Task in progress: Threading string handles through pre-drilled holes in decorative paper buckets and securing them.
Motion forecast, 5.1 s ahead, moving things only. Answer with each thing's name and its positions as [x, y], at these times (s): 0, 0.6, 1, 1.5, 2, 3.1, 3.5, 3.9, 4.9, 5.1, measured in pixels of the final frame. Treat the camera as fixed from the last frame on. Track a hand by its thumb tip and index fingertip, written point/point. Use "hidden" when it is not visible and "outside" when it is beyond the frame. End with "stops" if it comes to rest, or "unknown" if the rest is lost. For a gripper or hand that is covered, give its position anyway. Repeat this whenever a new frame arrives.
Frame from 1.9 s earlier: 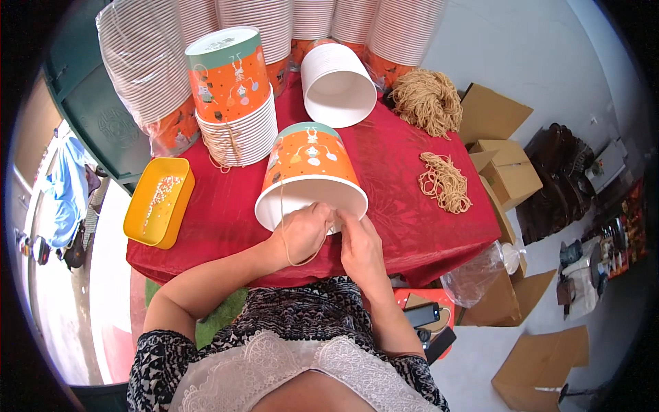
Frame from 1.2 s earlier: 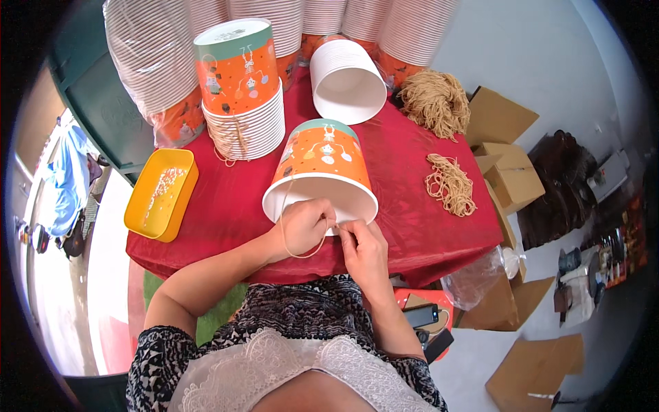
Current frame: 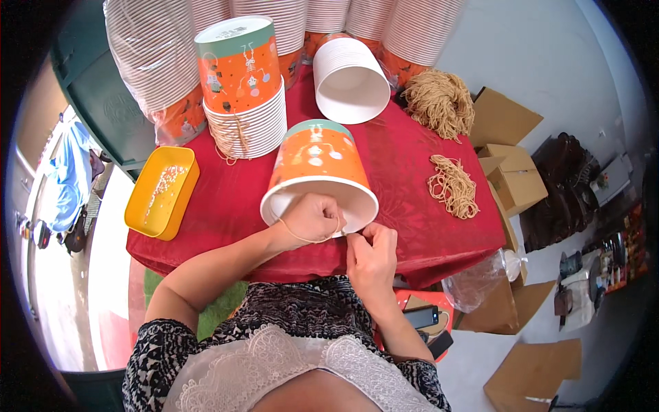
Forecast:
orange and green paper bucket: [319, 177] [328, 174] [332, 176] [334, 175] [334, 174] [316, 178] stops
tan string handle: [300, 238] [301, 237] [312, 245] [326, 242] [326, 241] [311, 238] [310, 237] [307, 236] stops
left hand: [345, 222]/[337, 226] [349, 222]/[343, 228] [343, 234]/[341, 231] [345, 235]/[342, 230] [344, 235]/[342, 231] [337, 229]/[336, 230] [336, 221]/[336, 230] [330, 222]/[332, 222] [330, 229]/[328, 231] [331, 231]/[327, 231]
right hand: [352, 243]/[352, 236] [355, 243]/[354, 238] [357, 239]/[358, 235] [356, 238]/[357, 235] [355, 243]/[358, 236] [346, 235]/[349, 230] [344, 231]/[346, 229] unknown

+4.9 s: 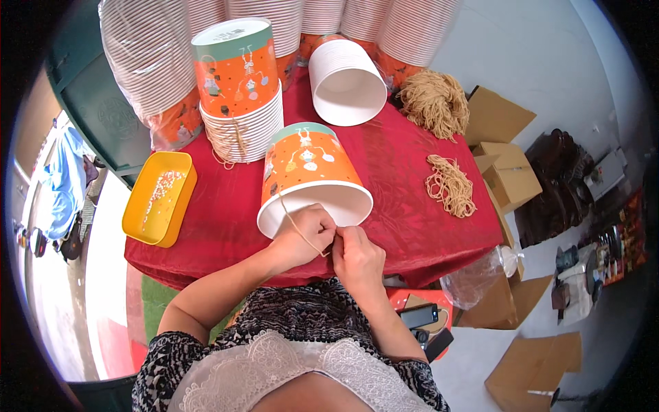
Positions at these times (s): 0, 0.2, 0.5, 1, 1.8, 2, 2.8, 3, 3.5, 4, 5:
orange and green paper bucket: [312, 179] [313, 179] [313, 179] [312, 180] [309, 179] [308, 179] [315, 176] [327, 181] [296, 180] [129, 69] [232, 9]
tan string handle: [305, 237] [305, 239] [305, 239] [307, 240] [312, 239] [313, 239] [333, 231] [328, 237] [237, 250] [211, 147] [207, 7]
left hand: [330, 231]/[328, 234] [331, 233]/[327, 234] [330, 233]/[326, 232] [324, 236]/[327, 228] [326, 234]/[322, 235] [324, 233]/[321, 234] [327, 232]/[323, 234] [310, 263]/[304, 267] [236, 233]/[227, 145] [127, 123]/[91, 87] [231, 29]/[188, 5]
right hand: [339, 238]/[341, 233] [340, 237]/[341, 232] [342, 233]/[342, 230] [342, 232]/[341, 232] [346, 238]/[349, 236] [349, 242]/[352, 243] [358, 210]/[362, 214] [372, 202]/[368, 211] [350, 205]/[359, 187] [386, 213]/[382, 193] [372, 225]/[362, 219]

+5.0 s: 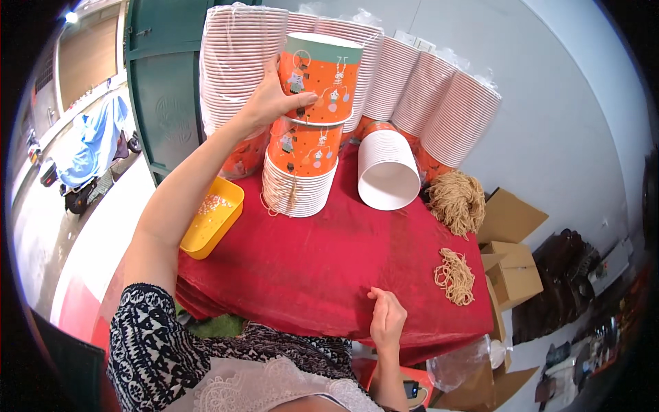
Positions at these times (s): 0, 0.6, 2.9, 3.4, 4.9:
orange and green paper bucket: [319, 80] [313, 109] [309, 128] stops
tan string handle: [299, 68] [295, 97] [291, 128] hidden hidden
left hand: [315, 98]/[282, 56] [305, 130]/[271, 81] [302, 154]/[279, 102] [323, 110]/[306, 63] [391, 165]/[392, 160]

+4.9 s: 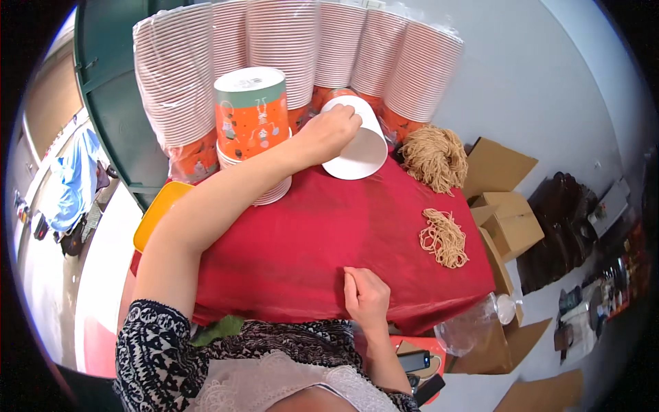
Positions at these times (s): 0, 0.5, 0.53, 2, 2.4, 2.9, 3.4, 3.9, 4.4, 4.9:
orange and green paper bucket: [354, 152] [355, 152] [355, 152] [309, 214] [302, 218] stops
tan string handle: hidden hidden hidden hidden hidden [433, 233] [401, 278] [388, 284] [378, 281] [369, 289]
left hand: [350, 132]/[349, 127] [349, 127]/[353, 124] [348, 127]/[353, 124] [260, 200]/[277, 177] [239, 223]/[243, 198] [306, 308]/[314, 305] [353, 304]/[369, 278] [308, 301]/[309, 301] [311, 308]/[312, 303] [294, 289]/[290, 288]
right hand: [349, 275]/[349, 271] [345, 278]/[346, 273] [345, 278]/[346, 273] [437, 279]/[436, 277] [431, 249]/[432, 248] [427, 232]/[430, 234] [364, 302]/[366, 297] [395, 284]/[395, 282] [320, 305]/[317, 288] [306, 296]/[305, 298]

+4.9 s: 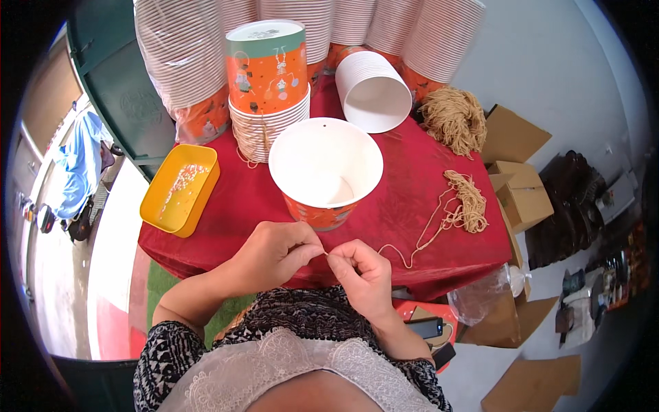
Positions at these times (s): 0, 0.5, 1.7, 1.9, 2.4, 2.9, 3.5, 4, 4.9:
orange and green paper bucket: [325, 174] [327, 174] [330, 185] [329, 183] [323, 182] [332, 185] [329, 186] [335, 185] [335, 186]
tan string handle: [396, 250] [408, 262] [416, 256] stops
left hand: [318, 252]/[313, 251] [293, 210]/[289, 192] [323, 200]/[331, 192] [335, 209]/[355, 194] [344, 215]/[337, 217] [347, 243]/[338, 240] [341, 240]/[339, 237] [353, 236]/[343, 238] [350, 239]/[349, 236]
right hand: [329, 259]/[328, 261] [348, 249]/[349, 257] [360, 234]/[364, 242] [357, 227]/[359, 236] [364, 215]/[354, 231] [360, 230]/[357, 256] [363, 227]/[362, 241] [367, 224]/[372, 235] [362, 233]/[357, 234]

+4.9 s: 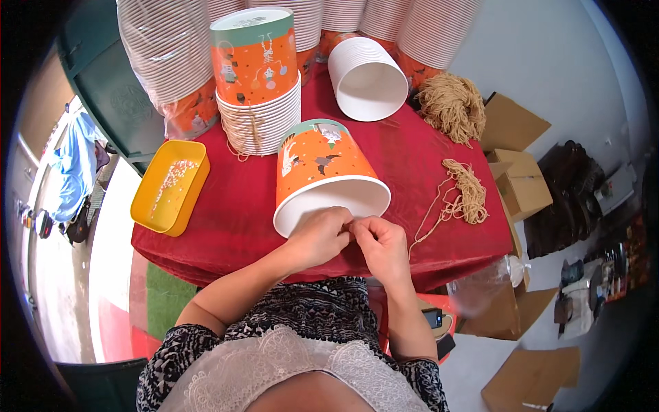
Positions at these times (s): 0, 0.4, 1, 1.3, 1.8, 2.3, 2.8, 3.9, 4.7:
tan string handle: [412, 246] [413, 243] [408, 254] [408, 254] [409, 252] [378, 235] [348, 268] stops
right hand: [357, 226]/[353, 226] [365, 243]/[360, 231] [357, 228]/[357, 218] [358, 226]/[360, 224] [359, 234]/[360, 229] [343, 268]/[344, 260] [358, 227]/[357, 219] [364, 227]/[355, 209] [353, 227]/[355, 225]

